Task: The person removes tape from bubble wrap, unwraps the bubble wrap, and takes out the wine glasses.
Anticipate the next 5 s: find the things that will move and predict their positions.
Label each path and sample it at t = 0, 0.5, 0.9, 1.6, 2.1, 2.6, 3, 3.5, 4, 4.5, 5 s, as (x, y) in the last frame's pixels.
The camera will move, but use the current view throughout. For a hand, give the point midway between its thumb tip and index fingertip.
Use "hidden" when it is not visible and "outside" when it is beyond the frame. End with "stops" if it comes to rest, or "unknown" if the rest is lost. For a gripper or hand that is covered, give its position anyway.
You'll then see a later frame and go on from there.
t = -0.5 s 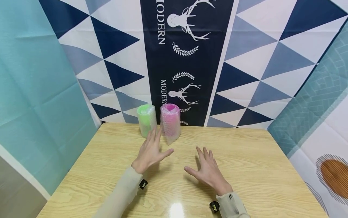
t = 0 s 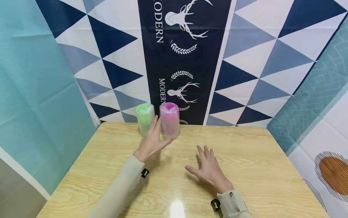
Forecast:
pink plastic wine glass: (170, 119) (170, 119) (170, 119) (170, 119) (173, 117) (173, 118) (175, 120) (175, 125) (176, 132) (177, 140) (178, 147)
clear bubble wrap sheet: (170, 124) (170, 124) (170, 124) (170, 124) (173, 123) (173, 124) (174, 125) (174, 130) (175, 137) (176, 146) (177, 154)
left hand: (173, 127) (175, 121) (176, 118) (180, 115) (176, 112) (177, 114) (179, 116) (179, 122) (179, 130) (179, 140) (179, 148)

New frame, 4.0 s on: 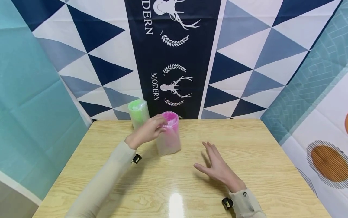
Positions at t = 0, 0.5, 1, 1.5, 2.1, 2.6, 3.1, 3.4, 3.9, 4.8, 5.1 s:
pink plastic wine glass: (170, 129) (172, 138) (173, 145) (176, 152) (182, 164) (183, 166) (183, 167) (183, 167) (185, 167) (182, 170) (183, 169)
clear bubble wrap sheet: (169, 135) (170, 144) (171, 152) (175, 159) (179, 170) (180, 173) (181, 174) (181, 175) (182, 175) (182, 179) (186, 177)
left hand: (173, 127) (174, 137) (174, 145) (178, 152) (184, 164) (185, 166) (186, 167) (187, 168) (188, 168) (178, 161) (179, 169)
right hand: (205, 153) (206, 153) (205, 150) (202, 150) (197, 151) (195, 160) (194, 165) (195, 166) (196, 168) (198, 169) (200, 163)

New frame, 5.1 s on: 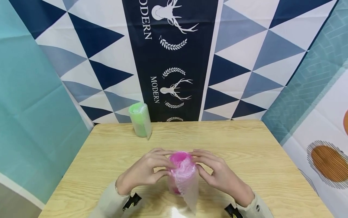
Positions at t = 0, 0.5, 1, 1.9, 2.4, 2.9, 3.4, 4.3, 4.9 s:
pink plastic wine glass: (182, 171) (181, 172) (182, 171) (181, 170) (181, 168) (181, 167) (180, 165) (178, 162) (179, 162)
clear bubble wrap sheet: (185, 179) (186, 175) (185, 175) (184, 172) (183, 170) (182, 169) (181, 167) (179, 164) (180, 164)
left hand: (179, 171) (184, 175) (185, 174) (186, 174) (187, 172) (187, 170) (186, 168) (184, 165) (186, 164)
right hand: (199, 165) (197, 164) (194, 172) (192, 173) (192, 172) (189, 172) (191, 165) (192, 163) (192, 162)

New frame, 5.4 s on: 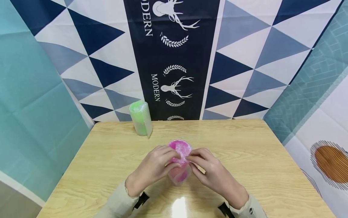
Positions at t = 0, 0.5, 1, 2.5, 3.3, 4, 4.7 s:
pink plastic wine glass: (179, 160) (180, 160) (179, 158) (181, 152) stops
clear bubble wrap sheet: (180, 162) (180, 162) (180, 161) (182, 153) (186, 153) (187, 154) (184, 151)
left hand: (186, 163) (185, 164) (180, 159) (182, 153) stops
right hand: (193, 160) (195, 162) (194, 161) (194, 156) (207, 153) (200, 150) (193, 154)

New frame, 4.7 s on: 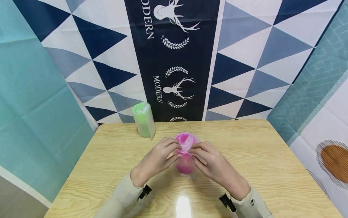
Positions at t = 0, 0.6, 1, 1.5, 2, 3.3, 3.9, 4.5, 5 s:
right hand: (195, 154) (193, 155) (195, 155) (199, 153) (204, 152) (210, 144) (202, 150) (200, 151) (205, 151)

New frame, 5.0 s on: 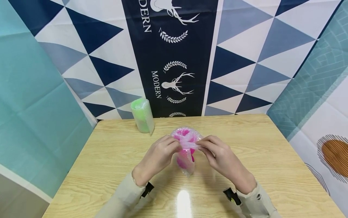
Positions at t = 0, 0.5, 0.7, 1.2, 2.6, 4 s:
clear bubble wrap sheet: (188, 146) (190, 145) (191, 144) (190, 144) (188, 141) (193, 137)
right hand: (204, 147) (210, 145) (211, 144) (206, 145) (201, 147) (216, 142)

